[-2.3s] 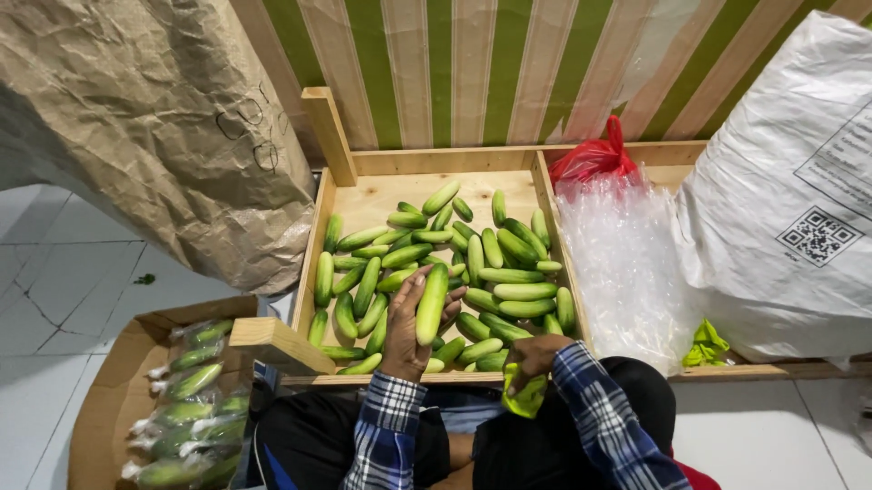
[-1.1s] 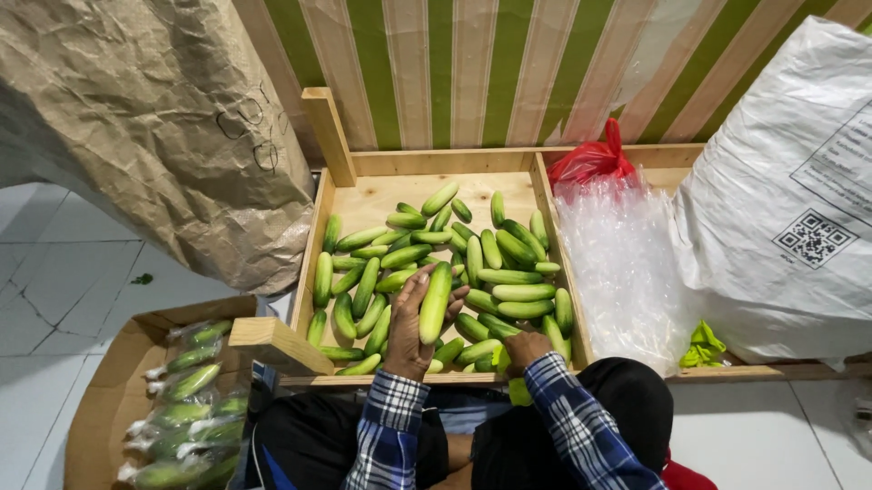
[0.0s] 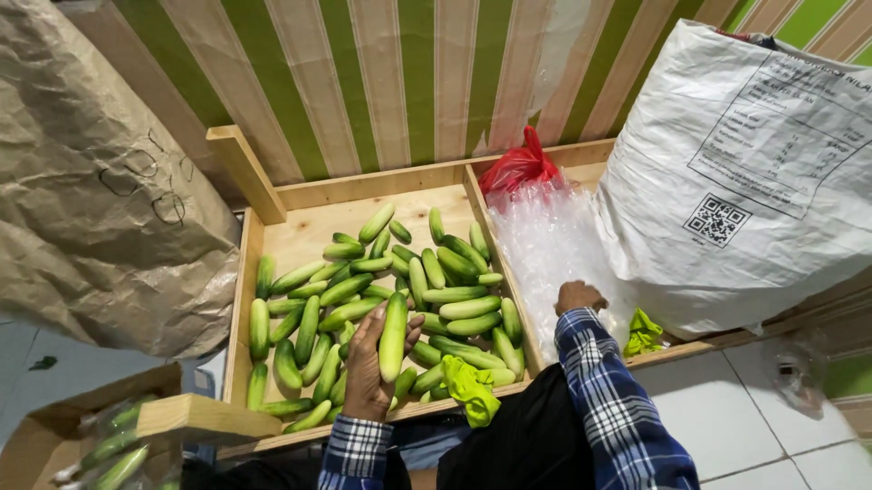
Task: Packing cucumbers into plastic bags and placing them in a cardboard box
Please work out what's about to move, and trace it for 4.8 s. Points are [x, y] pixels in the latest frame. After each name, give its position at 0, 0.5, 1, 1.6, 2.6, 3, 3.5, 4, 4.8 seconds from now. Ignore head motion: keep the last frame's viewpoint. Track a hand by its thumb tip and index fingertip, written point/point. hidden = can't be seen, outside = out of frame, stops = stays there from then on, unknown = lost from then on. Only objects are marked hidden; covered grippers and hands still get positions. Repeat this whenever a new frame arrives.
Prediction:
pale green cucumber: [392, 336] [391, 337] [405, 342] [375, 324] [402, 316] [400, 298] [379, 286] [373, 301] [382, 311]
small clear plastic bag: hidden [560, 266] [467, 267] [407, 300] [356, 318] [354, 317] [366, 315] [369, 314] [375, 325]
left hand: [383, 309]/[394, 301] [380, 310]/[393, 302] [396, 314]/[404, 300] [364, 300]/[371, 288] [351, 313]/[355, 317] [343, 313]/[347, 310] [362, 311]/[364, 300] [355, 297]/[366, 292] [371, 297]/[380, 296]
right hand: [554, 306]/[576, 293] [569, 286]/[567, 287] [491, 270]/[493, 265] [419, 284]/[422, 268] [409, 294]/[405, 281] [411, 287]/[407, 269] [391, 281]/[392, 258] [379, 300]/[369, 275] [389, 322]/[371, 296]

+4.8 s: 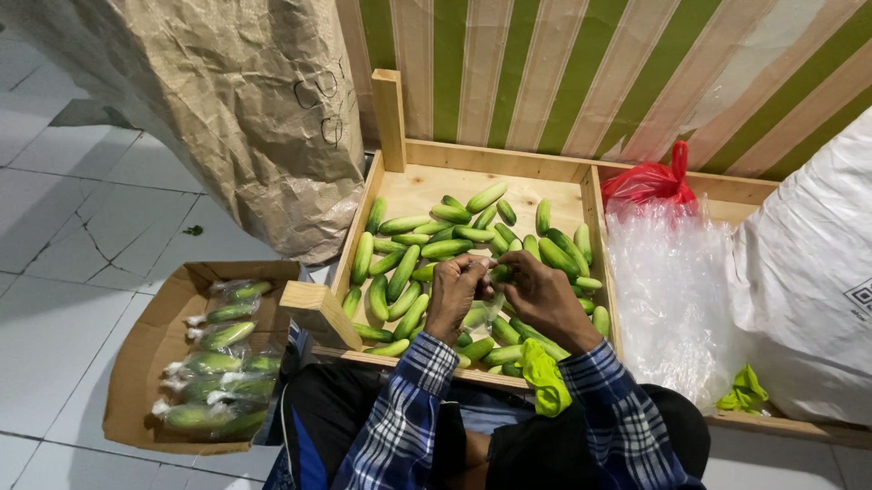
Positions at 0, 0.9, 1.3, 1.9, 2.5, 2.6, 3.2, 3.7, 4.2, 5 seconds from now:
pale green cucumber: [500, 276] [493, 284] [479, 289] [490, 302] [491, 284] [492, 279] [482, 293] [493, 288] [503, 297] [504, 305]
small clear plastic bag: [486, 287] [488, 288] [479, 285] [493, 290] [494, 275] [494, 274] [487, 282] [498, 279] [505, 288] [505, 294]
left hand: [488, 261]/[495, 263] [487, 260]/[493, 262] [487, 251]/[491, 253] [490, 260]/[491, 261] [483, 247]/[489, 253] [484, 248]/[491, 257] [487, 252]/[483, 251] [489, 248]/[486, 250] [508, 255]/[513, 263] [512, 261]/[512, 253]
right hand: [503, 289]/[495, 259] [504, 296]/[503, 230] [490, 284]/[483, 264] [517, 265]/[500, 263] [521, 263]/[523, 237] [517, 274]/[523, 240] [525, 267]/[521, 260] [527, 255]/[525, 248] [518, 253]/[523, 250] [512, 270]/[516, 244]

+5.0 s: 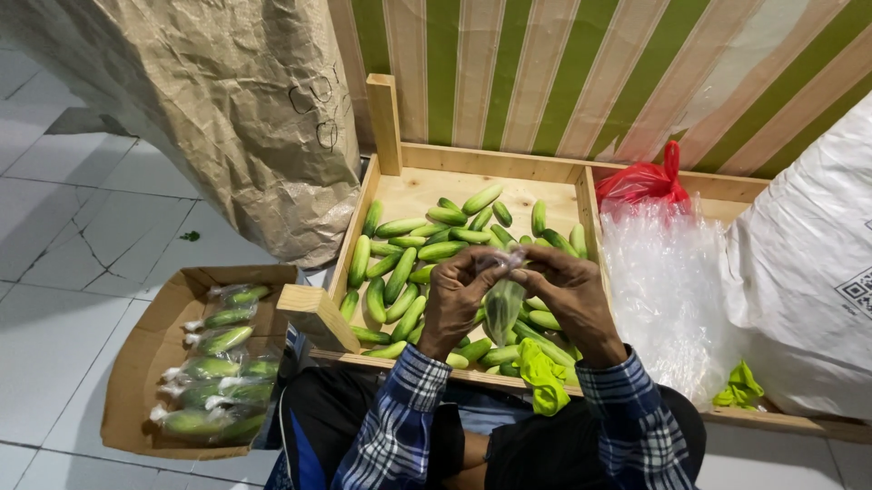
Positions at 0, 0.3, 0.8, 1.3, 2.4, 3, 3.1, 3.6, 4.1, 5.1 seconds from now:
pale green cucumber: [503, 308] [501, 310] [503, 310] [498, 298] [505, 315] [512, 315] [507, 316] [500, 323] [490, 316] [483, 345]
small clear plastic bag: [503, 297] [501, 302] [503, 302] [501, 288] [505, 303] [512, 305] [507, 307] [500, 315] [491, 312] [482, 333]
left hand: [509, 264]/[510, 255] [505, 256]/[501, 251] [512, 253]/[509, 255] [479, 248]/[508, 244] [512, 274]/[522, 275] [509, 277]/[519, 281] [507, 275]/[517, 279] [512, 288]/[522, 286] [505, 303]/[518, 276] [481, 304]/[488, 311]
right hand: [510, 273]/[513, 247] [509, 272]/[516, 261] [515, 264]/[521, 262] [512, 269]/[515, 252] [514, 258]/[513, 239] [527, 262]/[521, 239] [519, 284]/[507, 252] [514, 299]/[499, 272] [504, 288]/[499, 275] [488, 330]/[485, 323]

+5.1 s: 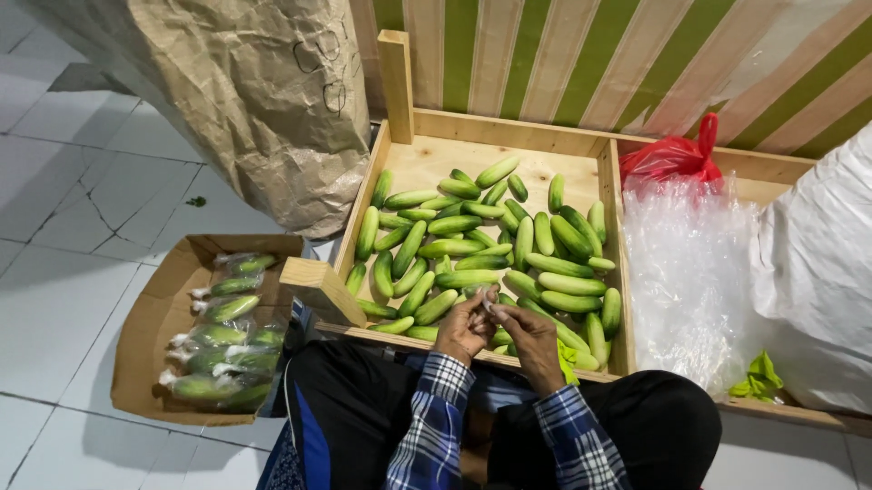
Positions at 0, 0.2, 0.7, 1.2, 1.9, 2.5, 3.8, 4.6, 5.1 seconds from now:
pale green cucumber: [488, 327] [485, 327] [471, 292] [480, 314] [484, 314] [489, 322] [492, 326] [497, 324] [505, 325]
small clear plastic bag: [488, 314] [485, 315] [475, 296] [484, 311] [485, 304] [489, 312] [491, 318] [498, 314] [504, 315]
left hand: [488, 284]/[495, 292] [487, 284]/[479, 289] [485, 300]/[480, 305] [489, 301]/[487, 284] [483, 289]/[481, 283] [487, 296]/[486, 287] [489, 304]/[486, 293] [489, 291]/[488, 286] [502, 292]/[502, 284]
right hand: [493, 312]/[491, 305] [497, 316]/[495, 309] [496, 318]/[493, 312] [489, 308]/[487, 301] [498, 290]/[492, 284] [498, 290]/[507, 289] [484, 307]/[483, 292] [500, 295]/[499, 291] [506, 291]/[499, 287]

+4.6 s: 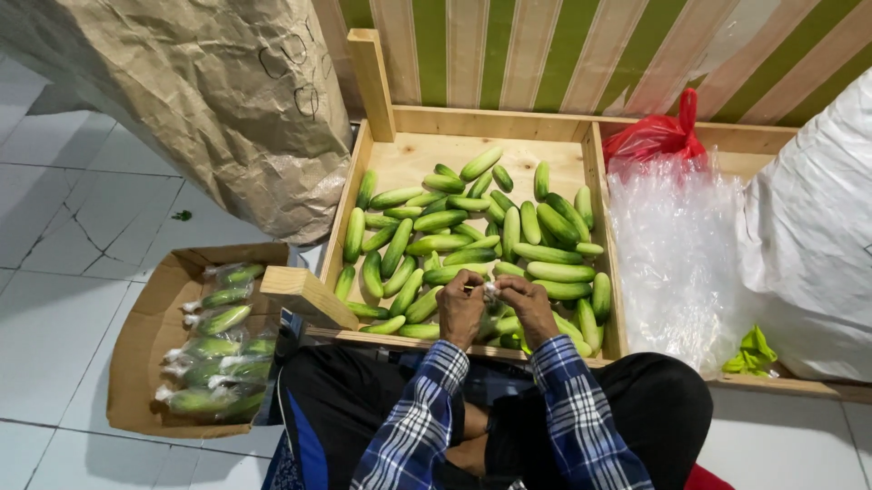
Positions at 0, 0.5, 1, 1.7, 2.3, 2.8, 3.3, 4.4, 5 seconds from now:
pale green cucumber: [492, 318] [499, 319] [494, 313] [494, 318] [487, 313] [484, 287] [480, 275] [219, 334] [260, 328]
small clear plastic bag: [492, 309] [498, 310] [493, 306] [494, 310] [486, 304] [483, 281] [477, 271] [213, 334] [256, 328]
left hand: [481, 286]/[481, 282] [495, 286]/[494, 278] [487, 274]/[488, 270] [477, 277]/[480, 278] [481, 271]/[475, 277] [461, 245]/[452, 249] [466, 245]/[459, 232] [172, 334]/[172, 338] [243, 323]/[240, 328]
right hand: [493, 289]/[492, 285] [498, 285]/[491, 282] [487, 278]/[486, 273] [488, 292]/[497, 273] [480, 298]/[483, 265] [488, 280]/[478, 260] [493, 255]/[468, 251] [236, 343]/[227, 303] [281, 338]/[261, 329]

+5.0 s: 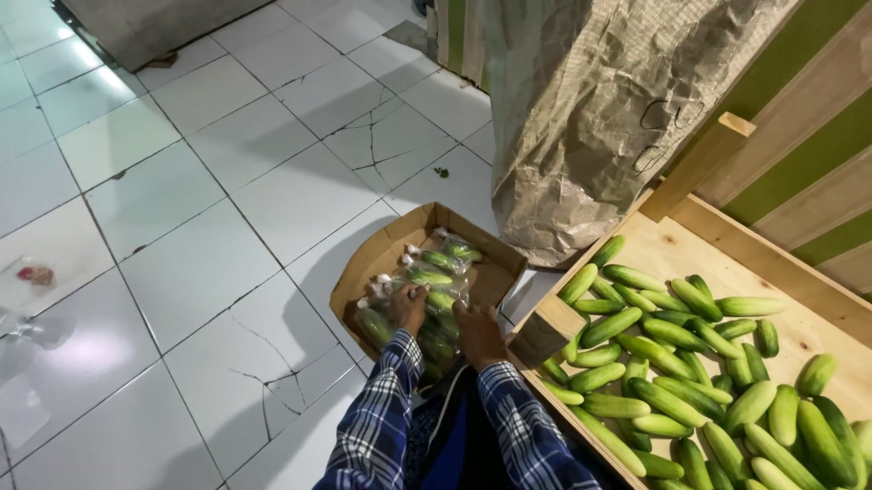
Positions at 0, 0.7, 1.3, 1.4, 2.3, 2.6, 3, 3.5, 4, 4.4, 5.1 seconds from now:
pale green cucumber: [443, 302] [457, 305] [456, 307] [453, 310] [464, 316] stops
small clear plastic bag: [441, 301] [459, 302] [458, 305] [456, 307] [466, 315] stops
left hand: [429, 285]/[423, 287] [441, 297]/[435, 292] [441, 302]/[434, 294] [440, 303]/[432, 299] [437, 307]/[437, 297] [485, 348]/[483, 345] [581, 398]/[582, 407] [704, 457]/[697, 472] [749, 457]/[755, 452] [706, 439]/[713, 430] [629, 427]/[643, 427]
right hand: [464, 330]/[455, 310] [468, 329]/[464, 327] [466, 334]/[464, 336] [464, 333]/[465, 336] [451, 336]/[455, 321] [504, 378]/[498, 372] [603, 418]/[600, 405] [723, 478]/[725, 463] outside/[809, 480] [736, 477]/[736, 457] [658, 466]/[660, 445]

